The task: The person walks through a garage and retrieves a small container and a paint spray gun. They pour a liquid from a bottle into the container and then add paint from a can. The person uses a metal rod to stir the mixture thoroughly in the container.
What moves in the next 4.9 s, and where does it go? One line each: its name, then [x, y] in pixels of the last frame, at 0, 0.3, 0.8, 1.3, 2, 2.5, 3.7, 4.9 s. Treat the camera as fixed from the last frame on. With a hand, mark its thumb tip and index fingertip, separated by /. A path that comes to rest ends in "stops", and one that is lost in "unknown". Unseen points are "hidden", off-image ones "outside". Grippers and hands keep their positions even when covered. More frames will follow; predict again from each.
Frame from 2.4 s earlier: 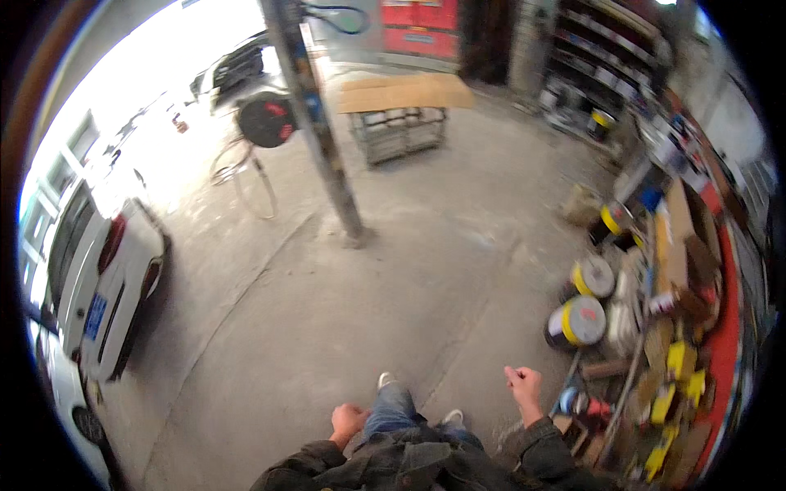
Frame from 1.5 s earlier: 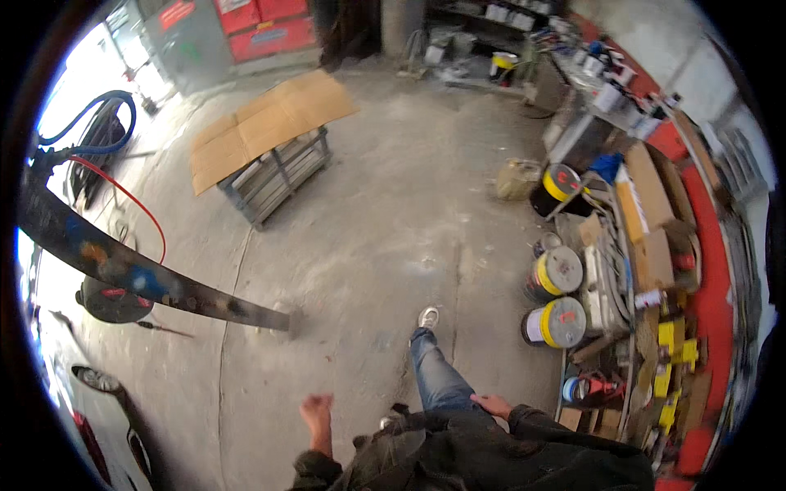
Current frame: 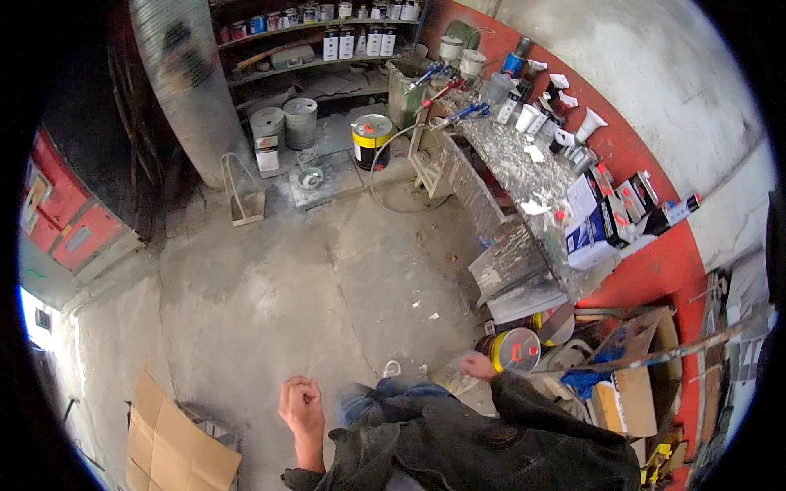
left hand: [315, 384]/[309, 395] [283, 322]/[282, 313] [321, 233]/[316, 233] [364, 238]/[358, 248] [362, 140]/[357, 146] [385, 129]/[383, 132] [361, 226]/[353, 226] [339, 192]/[324, 196]
right hand: [461, 366]/[461, 368] [404, 250]/[402, 255] [391, 190]/[395, 198] [437, 176]/[433, 188] [441, 208]/[439, 214] [432, 164]/[424, 171] [436, 146]/[441, 145] [348, 172]/[351, 176]

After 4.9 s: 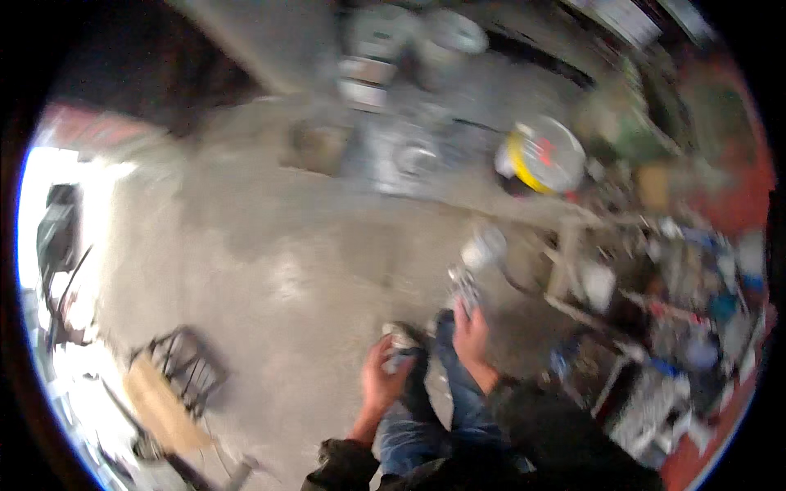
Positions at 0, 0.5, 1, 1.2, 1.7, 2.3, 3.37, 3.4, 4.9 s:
small spray gun with grey cup: [473, 268] [389, 409] [385, 458] [381, 479] [370, 467] [370, 473] [356, 485] [372, 489] [626, 467]
round grey spray gun lid: [395, 360] outside outside outside outside outside outside outside [656, 425]
left hand: [413, 362]/[393, 338] [355, 476]/[301, 447] outside outside outside/[352, 490] outside/[329, 480] outside/[322, 488] outside/[329, 489] [596, 468]/[617, 446]
right hand: [460, 308]/[461, 308] [376, 433]/[367, 397] [387, 462]/[347, 457] [381, 485]/[350, 476] [363, 475]/[333, 449] [366, 484]/[334, 452] [356, 485]/[339, 464] [363, 484]/[351, 465] [634, 459]/[632, 457]

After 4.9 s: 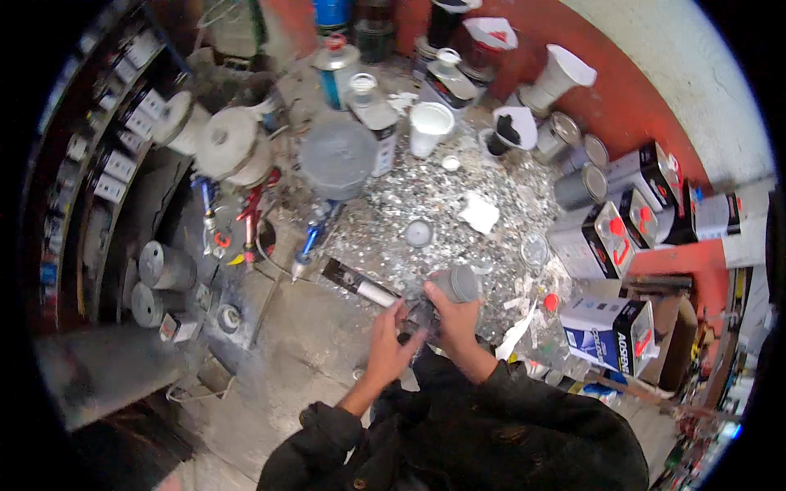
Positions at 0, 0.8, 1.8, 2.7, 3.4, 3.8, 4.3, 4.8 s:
small spray gun with grey cup: [436, 302] hidden [389, 208] stops
paint-stained workbench drawer: [375, 296] [375, 296] [375, 296] [375, 296] [375, 296] [375, 296] [375, 296] [395, 310]
left hand: [421, 336]/[402, 304] [436, 303]/[432, 292] [381, 248]/[370, 233] [326, 417]/[327, 420] [285, 406]/[288, 410] [243, 377]/[243, 381] [212, 324]/[213, 325] [238, 351]/[239, 353]
right hand: [427, 289]/[437, 280] [445, 241]/[430, 245] [478, 296]/[477, 281] [330, 352]/[331, 353] [212, 348]/[218, 342] [240, 300]/[245, 298] [362, 348]/[366, 351] [406, 337]/[411, 334]

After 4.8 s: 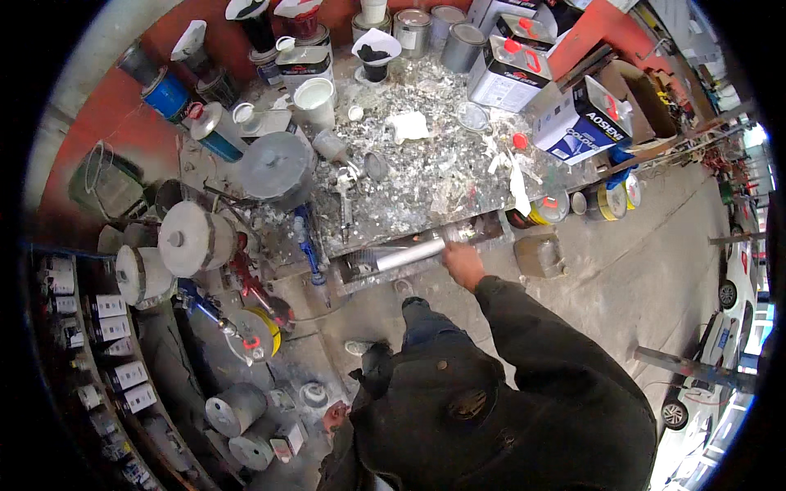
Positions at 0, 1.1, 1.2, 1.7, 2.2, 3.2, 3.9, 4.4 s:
sleeve of clear plastic cups: hidden [394, 265] [394, 265] [394, 265] [433, 259] [391, 271] hidden hidden
clear plastic mixing cup: hidden hidden hidden hidden hidden [464, 252] [277, 418] [232, 469]
left hand: [342, 403]/[343, 403] [385, 404]/[386, 401] [381, 403]/[384, 400] [385, 400]/[384, 397] [380, 340]/[374, 337] [474, 270]/[446, 235] [272, 412]/[273, 409] [228, 465]/[230, 463]
right hand: [447, 263]/[448, 257] [443, 243]/[443, 231] [449, 238]/[449, 229] [443, 238]/[444, 223] [483, 240]/[485, 230] [481, 228]/[468, 243] [272, 361]/[280, 363] [145, 372]/[157, 377]

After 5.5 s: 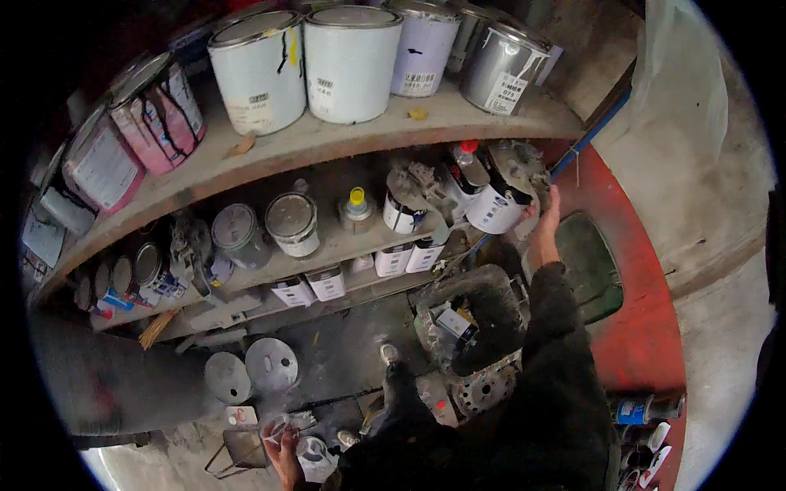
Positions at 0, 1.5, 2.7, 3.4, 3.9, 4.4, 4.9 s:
clear plastic mixing cup: [278, 435] [276, 444] [287, 432] [288, 435] [288, 437] [290, 438] [295, 430]
paint can with pouring lid and handle: [505, 190] [255, 486] outside outside outside [276, 475] [296, 467]
left hand: [284, 431]/[272, 421] [297, 450]/[252, 437] [307, 438]/[264, 424] [310, 443]/[269, 428] [310, 445]/[268, 430] [310, 449]/[272, 429] [315, 449]/[280, 420]
right hand: [553, 186]/[540, 188] outside outside outside outside outside outside/[339, 487]

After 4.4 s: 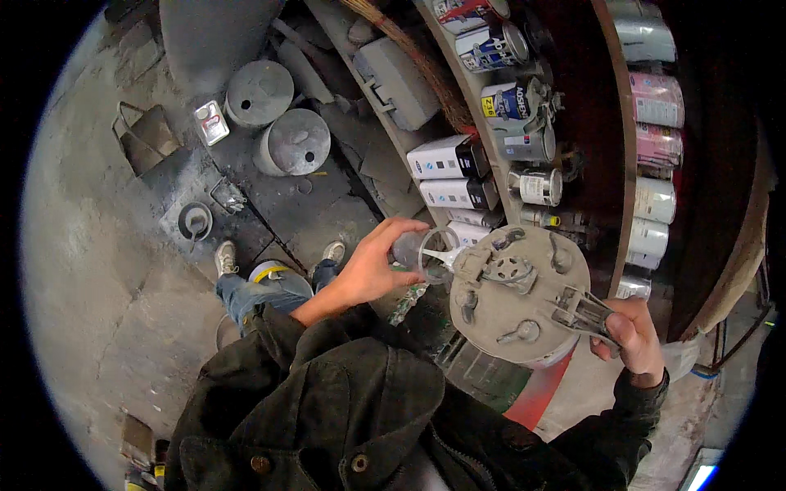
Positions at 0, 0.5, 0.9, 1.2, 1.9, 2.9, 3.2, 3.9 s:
clear plastic mixing cup: [424, 253] [430, 252] [432, 255] [442, 259] [499, 229] [544, 164] [549, 164] [548, 169]
paint can with pouring lid and handle: [519, 295] [519, 305] [528, 305] [535, 307] [530, 324] [551, 306] [550, 297] [560, 299]
left hand: [416, 278]/[424, 227] [419, 283]/[428, 229] [424, 282]/[434, 236] [434, 285]/[444, 242] [494, 250]/[499, 221] [539, 179]/[547, 151] [544, 176]/[551, 153] [540, 187]/[547, 149]
right hand: [610, 320]/[601, 343] [614, 344]/[578, 344] [610, 340]/[568, 359] [609, 345]/[562, 364] [540, 360]/[531, 362] [554, 321]/[547, 323] [557, 312]/[556, 317] [547, 273]/[548, 288]

